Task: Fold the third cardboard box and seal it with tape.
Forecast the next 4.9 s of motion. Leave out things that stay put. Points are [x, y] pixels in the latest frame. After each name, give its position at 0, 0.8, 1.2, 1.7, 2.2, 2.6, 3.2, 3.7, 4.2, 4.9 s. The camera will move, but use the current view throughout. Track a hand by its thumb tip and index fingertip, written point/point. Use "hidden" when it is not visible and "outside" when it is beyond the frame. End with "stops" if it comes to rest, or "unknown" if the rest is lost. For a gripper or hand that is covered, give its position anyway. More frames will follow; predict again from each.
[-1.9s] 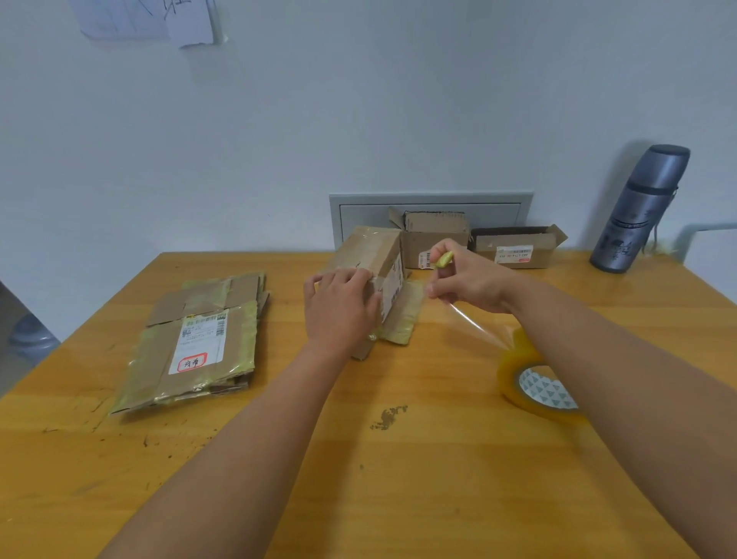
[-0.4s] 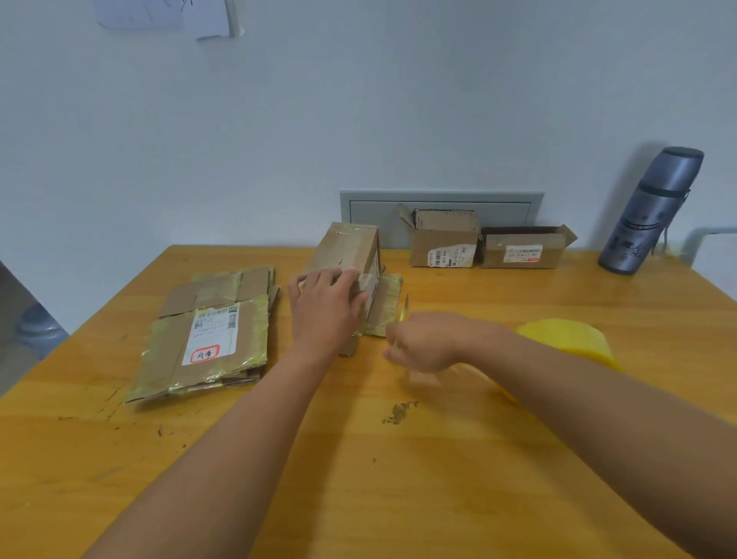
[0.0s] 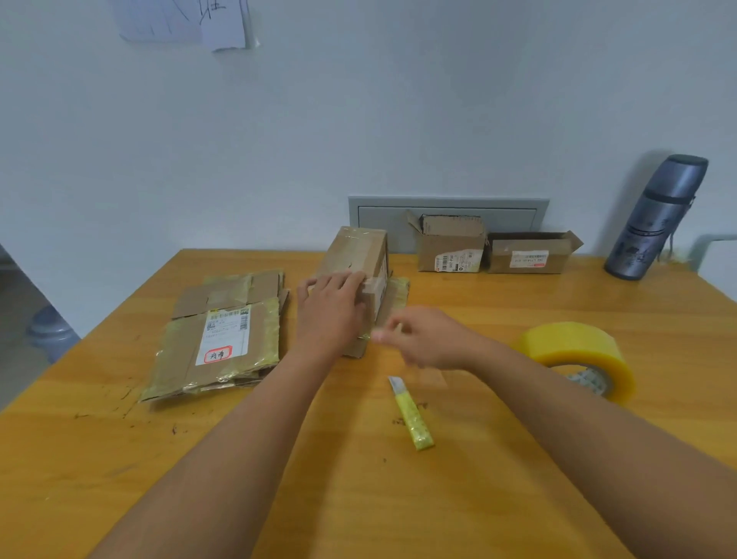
cardboard box with green print: [359, 279] [356, 282] [354, 286] [352, 293] [353, 294] [352, 294] [351, 293] [357, 285] stops
left hand: [358, 298]/[359, 271] [351, 302]/[318, 268] [320, 299]/[326, 278] [334, 300]/[333, 290] [347, 301]/[336, 286] [346, 301]/[334, 289] [345, 299]/[332, 286] [337, 303]/[331, 280] [327, 299]/[329, 295] [334, 299]/[332, 301]
right hand: [369, 335]/[385, 346] [391, 292]/[377, 282] [375, 301]/[378, 293] [367, 297]/[368, 286] [362, 303]/[369, 288] [380, 304]/[384, 279] [384, 304]/[382, 296] [376, 301]/[388, 268] [370, 304]/[380, 275] [381, 299]/[381, 300]

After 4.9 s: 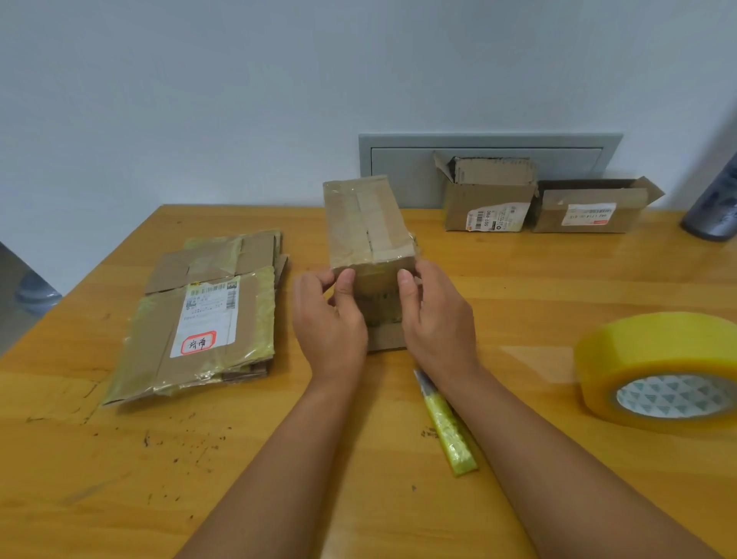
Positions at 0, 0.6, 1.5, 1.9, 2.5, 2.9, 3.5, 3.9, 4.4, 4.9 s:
cardboard box with green print: [370, 254] [376, 240] [373, 218] [373, 258] [380, 254] [387, 222] [387, 257] [395, 251] [384, 231] [370, 198]
left hand: [343, 272]/[341, 276] [349, 261]/[330, 243] [294, 261]/[291, 246] [311, 268]/[306, 269] [338, 268]/[308, 265] [331, 286]/[317, 259] [351, 256]/[299, 185] [366, 271]/[351, 232] [399, 276]/[382, 192] [384, 236]/[369, 164]
right hand: [406, 272]/[405, 272] [409, 272]/[412, 283] [447, 215]/[457, 232] [432, 255]/[452, 280] [418, 257]/[444, 276] [430, 284]/[442, 277] [454, 243]/[463, 194] [454, 256]/[434, 231] [456, 300]/[470, 265] [410, 306]/[439, 275]

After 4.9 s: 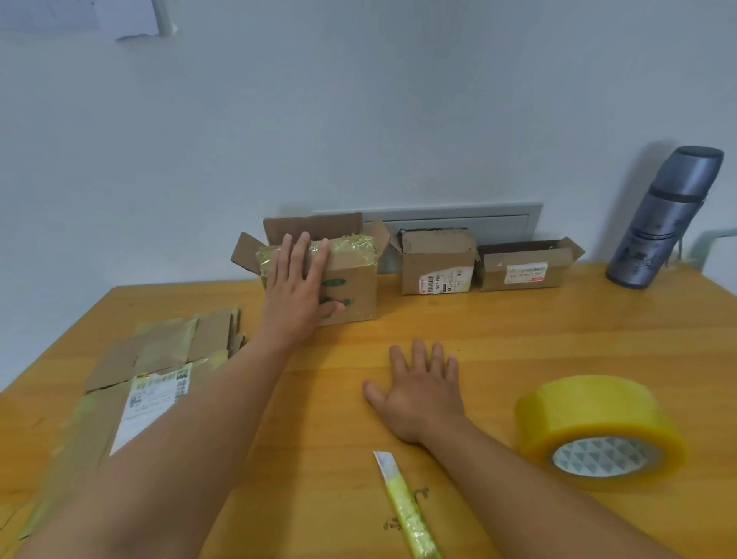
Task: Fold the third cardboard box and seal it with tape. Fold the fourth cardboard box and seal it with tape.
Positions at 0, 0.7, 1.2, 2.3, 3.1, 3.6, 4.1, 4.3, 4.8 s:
cardboard box with green print: [322, 274] [322, 271] [325, 259] [327, 265] stops
cardboard box with red-stamped white label: [138, 403] [138, 403] [138, 403] [106, 480] [198, 483] [247, 449] [245, 416] [214, 404] [267, 418]
small flattened cardboard box: hidden hidden hidden [212, 424] [323, 436] hidden hidden hidden [133, 383]
left hand: [340, 307]/[320, 242] [323, 306]/[322, 254] [348, 312]/[334, 278] [173, 504]/[166, 450] [280, 520]/[283, 465] [179, 441]/[164, 422] [173, 403]/[178, 398] [104, 395]/[148, 401] [101, 397]/[104, 353]
right hand: [368, 378]/[396, 342] [363, 381]/[388, 342] [364, 380]/[388, 340] [274, 527]/[295, 471] outside/[455, 549] [268, 409]/[337, 374] [279, 399]/[327, 350] [260, 384]/[293, 334] [321, 391]/[336, 352]

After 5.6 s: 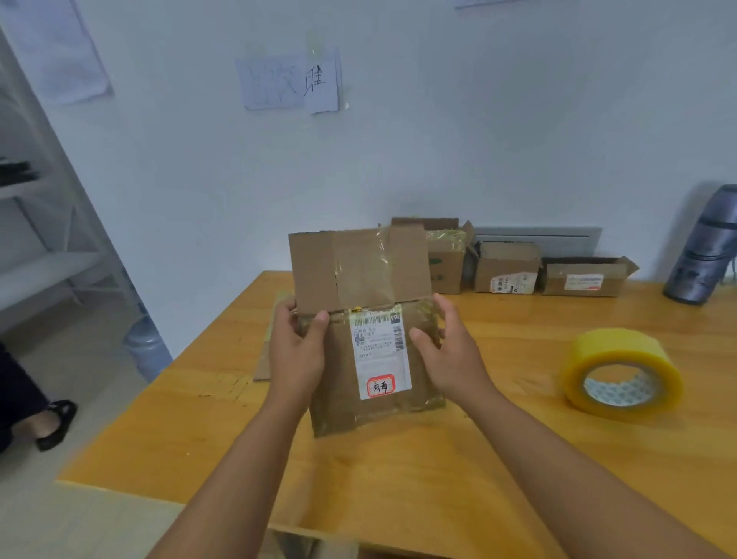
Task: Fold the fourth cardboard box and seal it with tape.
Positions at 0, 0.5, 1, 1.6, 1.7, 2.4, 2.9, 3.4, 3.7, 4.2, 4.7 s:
cardboard box with red-stamped white label: [366, 331] [383, 321] [394, 350] [391, 378] [388, 380] [376, 368] [383, 367] [374, 367] [373, 364] [382, 360] [379, 359]
left hand: [320, 308]/[309, 295] [337, 337]/[282, 314] [379, 341]/[291, 271] [365, 388]/[282, 317] [361, 384]/[284, 320] [351, 365]/[270, 312] [361, 363]/[321, 338] [333, 336]/[325, 334] [330, 360]/[322, 371] [356, 356]/[348, 336] [359, 350]/[319, 311]
right hand: [413, 327]/[432, 294] [470, 326]/[465, 318] [468, 341]/[464, 330] [442, 392]/[470, 348] [438, 402]/[445, 374] [433, 383]/[433, 355] [425, 378]/[438, 352] [413, 364]/[405, 312] [409, 373]/[390, 333] [405, 351]/[421, 302] [411, 353]/[422, 302]

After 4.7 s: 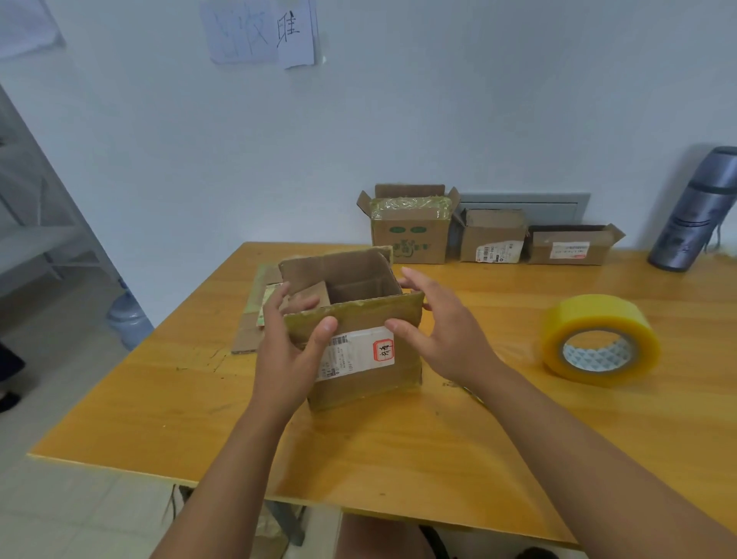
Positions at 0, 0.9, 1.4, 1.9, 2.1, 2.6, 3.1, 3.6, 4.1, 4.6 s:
yellow utility knife: [527, 423] [527, 423] [527, 423] [507, 411] [500, 408] [488, 400] [499, 461] stops
cardboard box with red-stamped white label: [355, 328] [364, 340] [367, 349] [378, 351] [378, 351] [388, 347] [399, 348] [381, 362] [395, 357] [407, 356]
left hand: [332, 319]/[291, 279] [309, 309]/[304, 297] [319, 309]/[316, 268] [373, 352]/[340, 295] [376, 361]/[340, 292] [386, 348]/[359, 290] [393, 349]/[371, 298] [371, 365]/[355, 315] [402, 364]/[379, 307] [411, 364]/[390, 308]
right hand: [388, 322]/[400, 269] [401, 312]/[419, 272] [396, 309]/[402, 267] [404, 325]/[408, 292] [408, 326]/[409, 292] [492, 412]/[497, 403] [461, 335]/[460, 331] [423, 314]/[419, 342] [417, 342]/[418, 310] [520, 313]/[538, 284]

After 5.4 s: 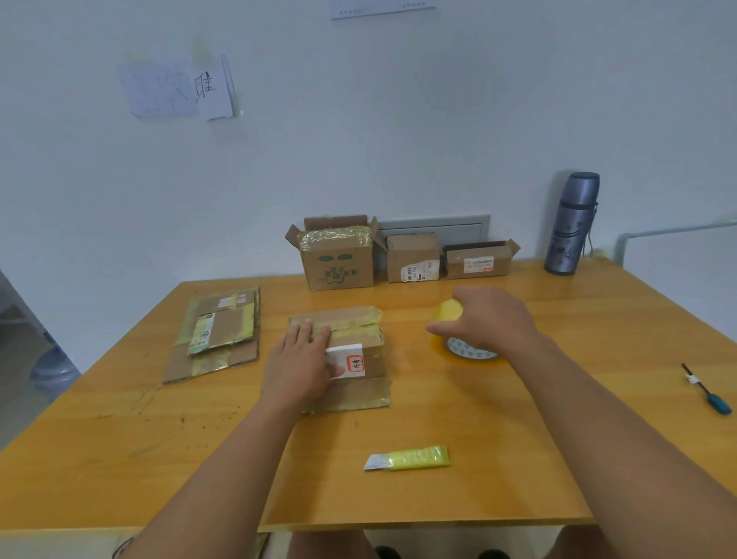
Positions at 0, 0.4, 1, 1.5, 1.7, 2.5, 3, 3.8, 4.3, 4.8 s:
yellow packing tape roll: [470, 330] [434, 321] [374, 271] [361, 274] [366, 281] [368, 287] [369, 297] [359, 299] [362, 297] [356, 295]
cardboard box with red-stamped white label: [341, 360] [325, 352] [352, 361] stops
left hand: [343, 363]/[325, 319] [328, 353]/[308, 314] [346, 354]/[331, 323] [290, 318]/[329, 336] [279, 296]/[334, 333] [306, 314]/[310, 318] [302, 319]/[305, 317] [296, 339]/[297, 338] [326, 327]/[322, 320] [327, 326]/[333, 316]
right hand: [425, 323]/[454, 309] [391, 315]/[415, 284] [333, 246]/[361, 239] [335, 249]/[354, 241] [337, 258]/[356, 244] [343, 263]/[359, 255] [371, 301]/[382, 270] [369, 301]/[381, 294] [364, 310]/[385, 296] [363, 309]/[390, 299]

